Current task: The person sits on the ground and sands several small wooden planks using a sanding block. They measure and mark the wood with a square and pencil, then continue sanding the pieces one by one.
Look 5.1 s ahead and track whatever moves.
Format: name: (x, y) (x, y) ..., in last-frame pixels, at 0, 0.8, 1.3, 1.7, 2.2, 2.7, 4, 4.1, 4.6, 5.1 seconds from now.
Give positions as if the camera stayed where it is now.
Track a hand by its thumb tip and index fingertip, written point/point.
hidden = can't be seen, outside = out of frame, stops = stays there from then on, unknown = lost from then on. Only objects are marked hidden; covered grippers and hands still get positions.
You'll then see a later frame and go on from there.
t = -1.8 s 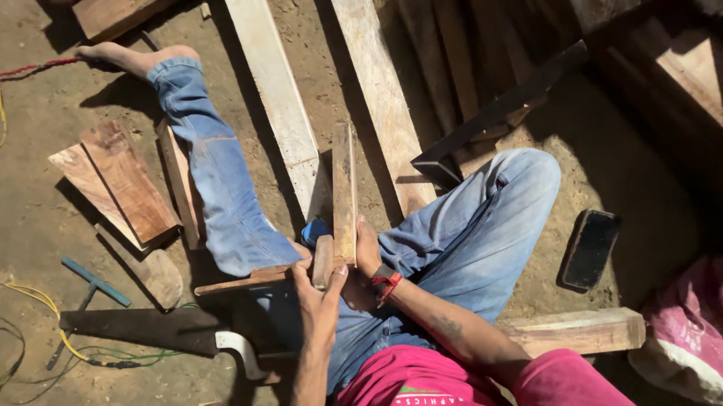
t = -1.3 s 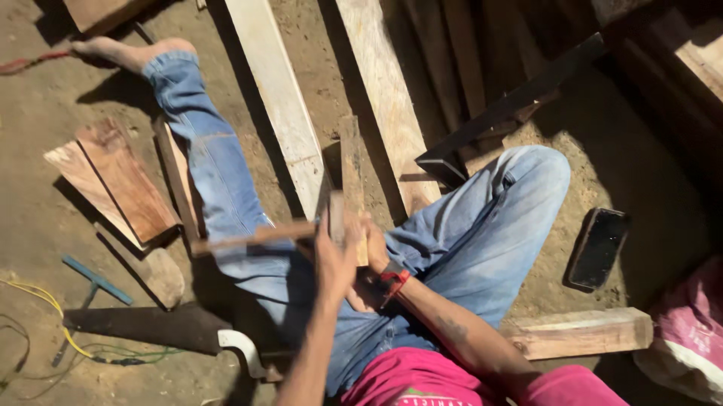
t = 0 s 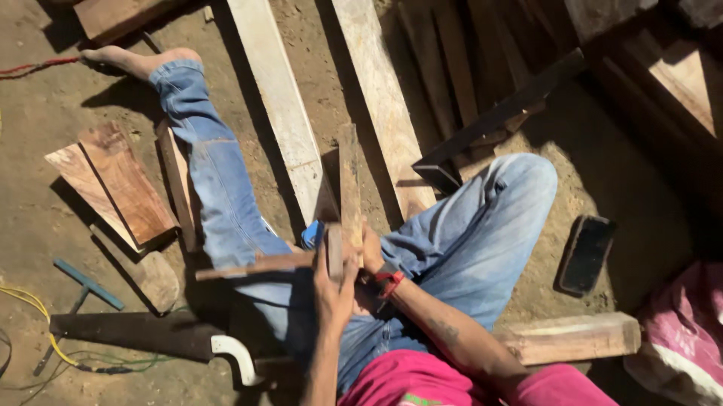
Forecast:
wooden marking gauge: (327, 256) (326, 250) (331, 266) (318, 184) (320, 158) (319, 159) (329, 189) (332, 211) (331, 202) (304, 119)
short narrow wooden plank: (350, 196) (350, 194) (355, 192) (346, 220) (350, 234) (349, 235) (350, 227) (351, 226) (351, 226) (341, 215)
left hand: (354, 251)/(328, 226) (355, 244)/(331, 217) (359, 272)/(336, 246) (342, 187)/(319, 169) (346, 155)/(324, 141) (348, 156)/(329, 145) (355, 190)/(326, 172) (355, 200)/(328, 181) (353, 193)/(327, 176) (331, 123)/(296, 98)
right hand: (360, 207)/(339, 216) (359, 209)/(339, 215) (361, 195)/(335, 203) (351, 200)/(327, 206) (355, 212)/(330, 224) (352, 211)/(332, 223) (348, 213)/(332, 215) (347, 217)/(333, 217) (347, 212)/(330, 213) (352, 209)/(328, 223)

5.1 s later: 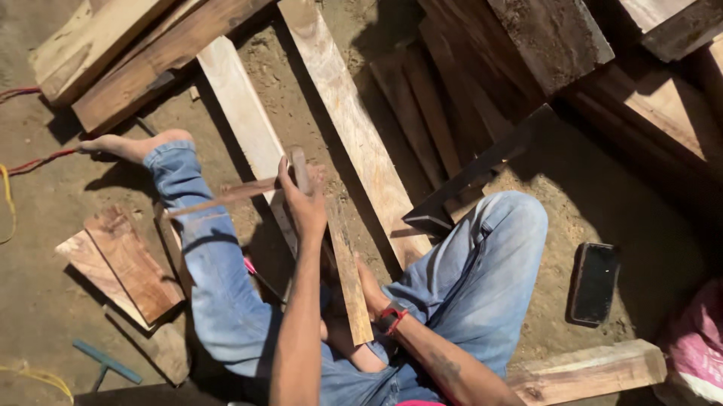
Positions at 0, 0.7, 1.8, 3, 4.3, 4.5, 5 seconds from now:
wooden marking gauge: (294, 177) (267, 272) (324, 327) (322, 292) (329, 308) (331, 323) (329, 323)
short narrow wooden plank: (343, 259) (322, 237) (341, 247) stops
left hand: (320, 177)/(284, 158) (280, 289)/(253, 271) (353, 329)/(324, 305) (352, 292)/(324, 267) (354, 302)/(327, 276) (359, 321)/(326, 295) (357, 319)/(326, 290)
right hand: (353, 252)/(331, 268) (338, 197)/(343, 185) (357, 264)/(334, 277) (355, 263)/(331, 267) (355, 263)/(336, 272) (357, 263)/(337, 274) (345, 260)/(335, 262)

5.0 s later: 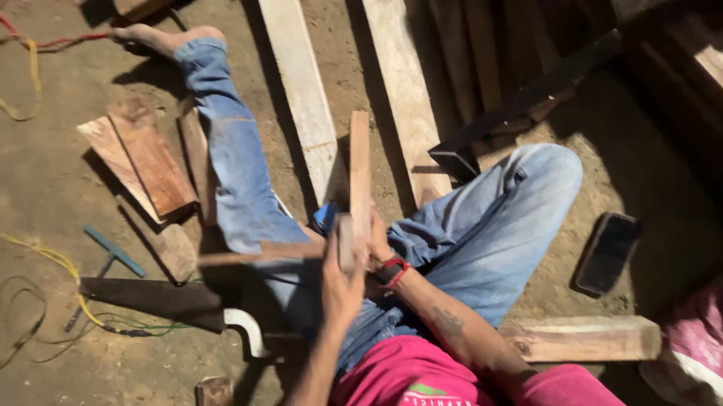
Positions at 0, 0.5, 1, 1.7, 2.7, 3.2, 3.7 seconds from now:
wooden marking gauge: (338, 247) (338, 157) (340, 146) (342, 116) (341, 118) (342, 145) (341, 115)
short narrow wooden plank: (360, 184) (365, 191) (360, 211) (358, 205) (357, 205) (361, 217) (359, 204)
left hand: (365, 248)/(339, 217) (365, 162)/(338, 140) (365, 150)/(342, 130) (368, 121)/(343, 98) (367, 122)/(345, 92) (363, 154)/(343, 126) (366, 121)/(343, 93)
right hand: (360, 199)/(349, 200) (365, 194)/(347, 193) (363, 214)/(341, 218) (366, 210)/(343, 224) (366, 212)/(341, 222) (364, 222)/(342, 226) (366, 216)/(343, 220)

